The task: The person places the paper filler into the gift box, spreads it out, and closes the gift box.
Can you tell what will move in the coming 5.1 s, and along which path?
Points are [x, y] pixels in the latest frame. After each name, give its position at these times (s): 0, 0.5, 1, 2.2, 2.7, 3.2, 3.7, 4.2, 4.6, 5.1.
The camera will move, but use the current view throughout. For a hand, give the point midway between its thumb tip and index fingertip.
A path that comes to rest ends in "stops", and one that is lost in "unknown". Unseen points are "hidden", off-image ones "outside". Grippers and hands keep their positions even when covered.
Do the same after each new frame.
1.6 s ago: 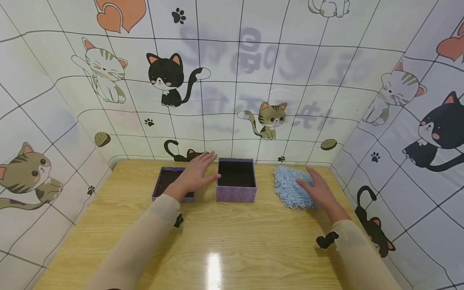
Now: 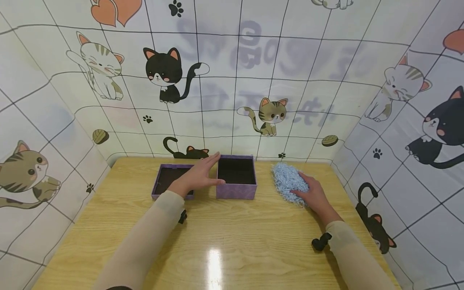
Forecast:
light blue shredded paper filler: [290, 183] [290, 180] [289, 174] [271, 167] [261, 169] [254, 169] [245, 170] [237, 171] [234, 172] [232, 174]
right hand: [299, 182] [300, 177] [299, 171] [282, 165] [272, 165] [264, 164] [252, 165] [241, 163] [235, 161] [230, 164]

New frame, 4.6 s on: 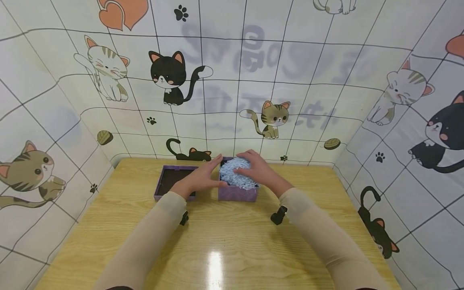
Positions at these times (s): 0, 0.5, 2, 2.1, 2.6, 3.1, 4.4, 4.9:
right hand: [238, 163] [232, 166] [235, 174] [236, 175] [237, 172] [235, 178] [233, 175] [228, 176]

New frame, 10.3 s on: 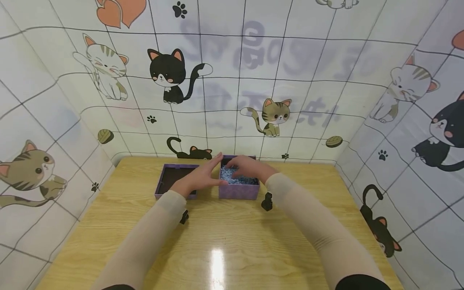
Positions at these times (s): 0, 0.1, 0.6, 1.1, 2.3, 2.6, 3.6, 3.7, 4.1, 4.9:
left hand: [228, 168] [228, 168] [229, 168] [229, 168] [228, 168] [229, 168] [222, 164] [218, 164] [193, 166] [167, 184]
right hand: [231, 173] [231, 175] [230, 174] [229, 177] [235, 175] [235, 176] [234, 164] [230, 164] [202, 173] [191, 185]

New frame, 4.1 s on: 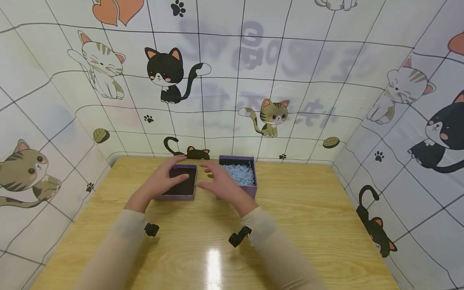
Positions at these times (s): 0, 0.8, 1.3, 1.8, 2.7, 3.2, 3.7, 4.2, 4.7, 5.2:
purple gift box lid with ribbon bow: [178, 184] [176, 182] [176, 180] [177, 171] [189, 166] [206, 167] [220, 168] [229, 170] stops
left hand: [190, 167] [164, 184] [166, 183] [166, 175] [177, 170] [196, 171] [207, 174] [214, 174] stops
right hand: [200, 173] [188, 186] [189, 183] [191, 175] [206, 171] [224, 170] [240, 172] [249, 176] [256, 176] [258, 175]

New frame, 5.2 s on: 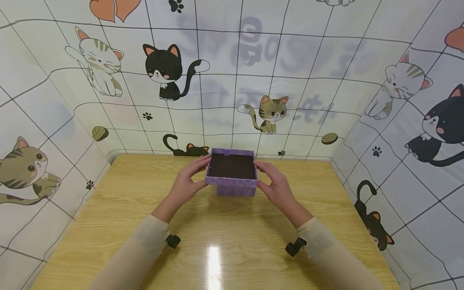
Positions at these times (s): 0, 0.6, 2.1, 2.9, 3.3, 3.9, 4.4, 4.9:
left hand: [214, 170] [214, 168] [212, 159] [218, 174] [221, 169] [224, 165] [225, 164] [227, 167]

